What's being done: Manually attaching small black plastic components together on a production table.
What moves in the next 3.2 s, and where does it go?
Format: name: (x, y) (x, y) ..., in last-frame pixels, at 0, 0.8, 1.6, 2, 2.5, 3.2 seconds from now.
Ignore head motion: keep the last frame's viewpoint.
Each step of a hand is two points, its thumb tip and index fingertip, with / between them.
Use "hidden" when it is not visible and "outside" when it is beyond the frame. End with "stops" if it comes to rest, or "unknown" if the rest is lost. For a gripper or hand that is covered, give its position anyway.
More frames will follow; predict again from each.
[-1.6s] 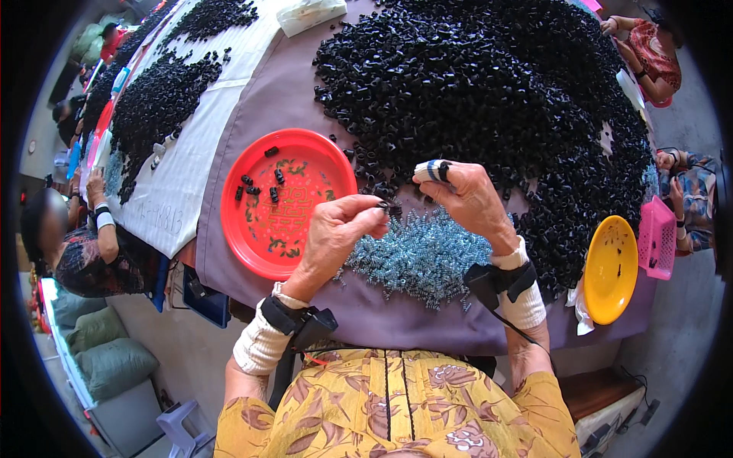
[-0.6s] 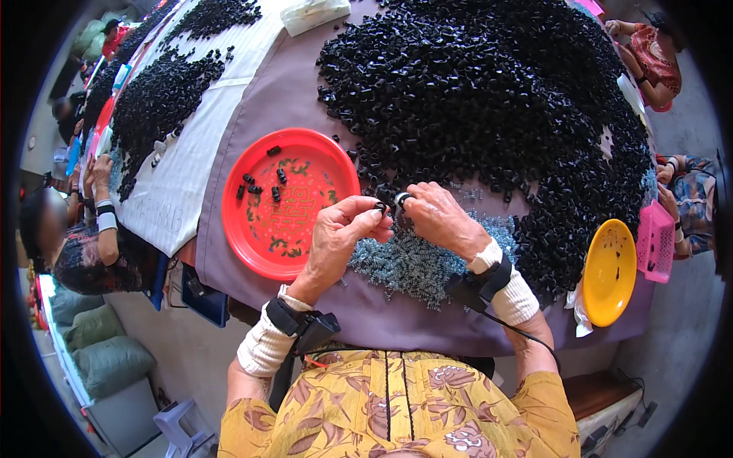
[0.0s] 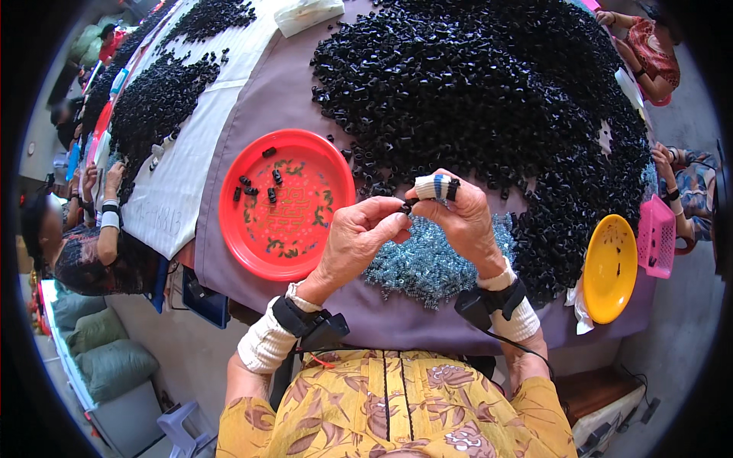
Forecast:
small black plastic clip: (407, 207) (404, 206) (403, 208) (410, 206) (413, 212) (411, 222)
left hand: (399, 217)/(404, 204) (397, 213)/(403, 199) (392, 209)/(400, 203) (398, 209)/(411, 204) (402, 215)/(415, 214) (404, 222)/(413, 221)
right hand: (415, 207)/(412, 195) (418, 215)/(426, 214) (407, 223)/(417, 217) (410, 215)/(423, 206) (407, 219)/(422, 210) (397, 231)/(421, 226)

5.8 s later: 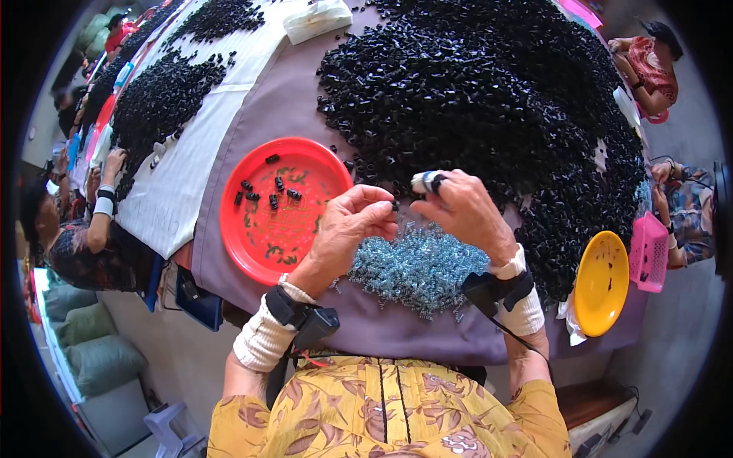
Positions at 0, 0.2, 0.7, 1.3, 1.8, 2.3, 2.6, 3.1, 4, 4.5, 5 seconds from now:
small black plastic clip: (394, 206) (377, 205) (374, 211) (403, 223) (407, 232) (409, 242) (415, 253) (366, 212) (415, 207) (414, 216) (410, 210)
left hand: (385, 205)/(389, 200) (367, 206)/(373, 197) (367, 216)/(373, 203) (396, 227)/(401, 216) (402, 239)/(406, 223) (405, 246)/(408, 235) (408, 257)/(415, 246) (362, 219)/(366, 207) (409, 214)/(412, 202) (410, 221)/(415, 209) (403, 216)/(409, 201)
right hand: (418, 209)/(433, 206) (420, 213)/(429, 213) (407, 217)/(410, 215) (418, 222)/(425, 219) (418, 231)/(421, 223) (419, 239)/(421, 228) (431, 240)/(435, 227) (411, 208)/(412, 207) (425, 219)/(427, 209) (421, 218)/(418, 209) (420, 220)/(432, 206)

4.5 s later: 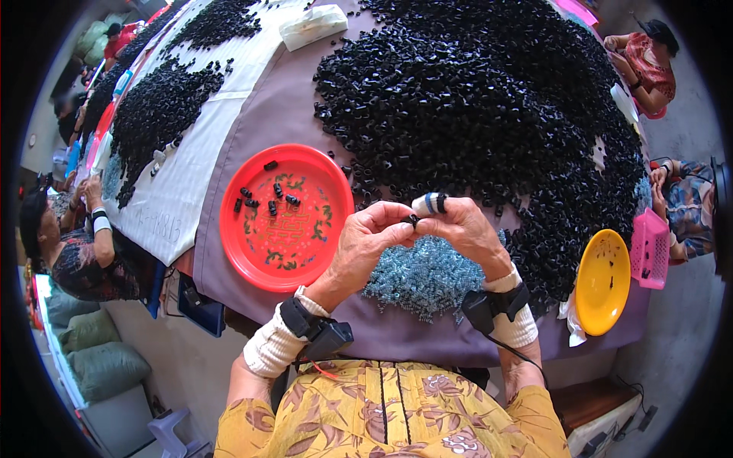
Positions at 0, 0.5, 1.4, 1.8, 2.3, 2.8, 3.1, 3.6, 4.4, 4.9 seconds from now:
small black plastic clip: (410, 220) (407, 214) (404, 219) (403, 224) (404, 223) (406, 229) (409, 230) (311, 204) (280, 215) (280, 215)
left hand: (406, 225)/(411, 212) (399, 220)/(405, 205) (400, 225)/(405, 211) (398, 230)/(404, 217) (391, 218)/(403, 217) (392, 225)/(405, 232) (380, 219)/(400, 234) (308, 209)/(325, 213) (370, 224)/(379, 225) (415, 247)/(418, 242)
right hand: (418, 222)/(414, 212) (416, 224)/(428, 209) (425, 227)/(425, 223) (424, 233)/(421, 227) (403, 231)/(417, 222) (402, 239)/(417, 229) (401, 237)/(416, 230) (439, 215)/(452, 211) (404, 214)/(411, 214) (432, 220)/(435, 210)

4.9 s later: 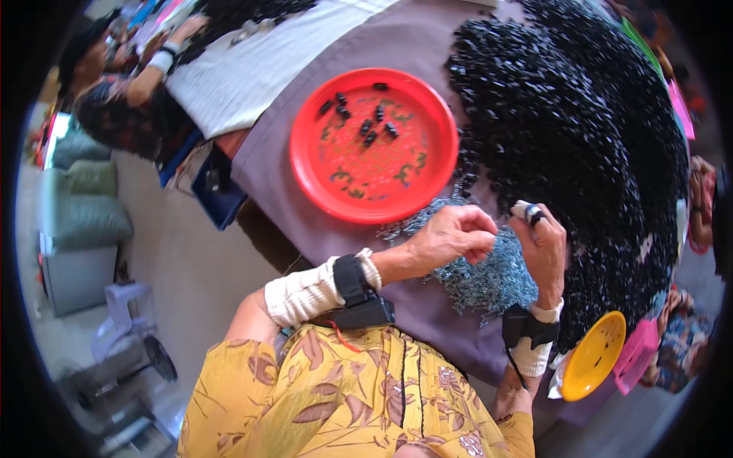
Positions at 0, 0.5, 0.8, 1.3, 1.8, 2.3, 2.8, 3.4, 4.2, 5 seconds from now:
small black plastic clip: hidden hidden (474, 199) (493, 213) (461, 188) (459, 195) (466, 203) (455, 184) (477, 211) (472, 259)
left hand: (492, 239)/(493, 236) (493, 243)/(500, 235) (474, 203)/(480, 193) (490, 217)/(497, 206) (457, 191)/(464, 182) (457, 201)/(464, 188) (467, 211)/(471, 200) (458, 192)/(461, 183) (474, 220)/(478, 207) (470, 266)/(477, 255)
right hand: (511, 223)/(517, 215) (500, 221)/(512, 220) (507, 223)/(518, 219) (503, 234)/(515, 222) (501, 220)/(509, 220) (472, 207)/(473, 207) (485, 209)/(490, 215) (486, 211)/(485, 211) (490, 215)/(495, 211) (480, 265)/(486, 256)

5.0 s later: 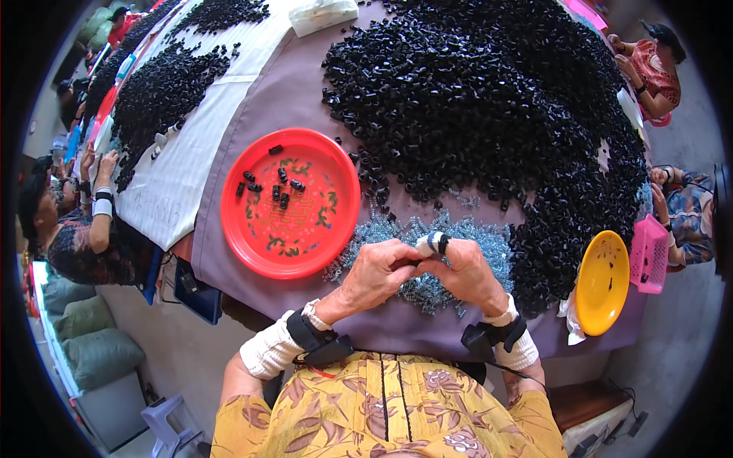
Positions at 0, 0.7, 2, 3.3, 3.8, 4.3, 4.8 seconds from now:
small black plastic clip: (413, 262) (398, 220) (409, 209) (417, 219) (416, 222) (416, 222) (415, 229)
left hand: (416, 269)/(418, 256) (401, 229)/(402, 221) (408, 214)/(410, 204) (409, 227)/(417, 210) (411, 231)/(416, 214) (407, 231)/(415, 215) (406, 235)/(415, 219)
right hand: (422, 265)/(424, 254) (439, 209)/(440, 205) (421, 223)/(426, 210) (427, 228)/(433, 222) (426, 233)/(432, 225) (427, 232)/(433, 228) (422, 245)/(424, 239)

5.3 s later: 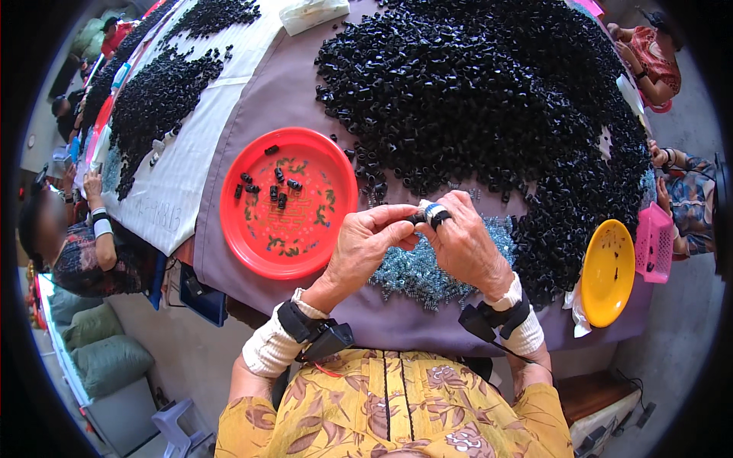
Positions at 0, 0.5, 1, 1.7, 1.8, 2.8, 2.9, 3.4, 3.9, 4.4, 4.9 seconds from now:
small black plastic clip: (416, 219) (412, 224) (410, 229) (417, 222) (417, 222) (289, 185) (279, 183) stops
left hand: (407, 222)/(414, 212) (406, 230)/(413, 218) (404, 236)/(409, 225) (402, 221)/(411, 226) (402, 221)/(412, 227) (291, 190)/(309, 196) (297, 195)/(313, 201) (384, 213)/(387, 209) (364, 211)/(369, 207) (364, 214)/(370, 212) (382, 221)/(386, 218)
right hand: (421, 226)/(425, 216) (432, 231)/(432, 228) (430, 239)/(428, 234) (415, 231)/(432, 225) (414, 231)/(432, 225) (442, 204)/(451, 202) (443, 201)/(451, 203) (458, 202)/(465, 202) (415, 211)/(416, 213) (404, 213)/(403, 210) (455, 206)/(458, 209)

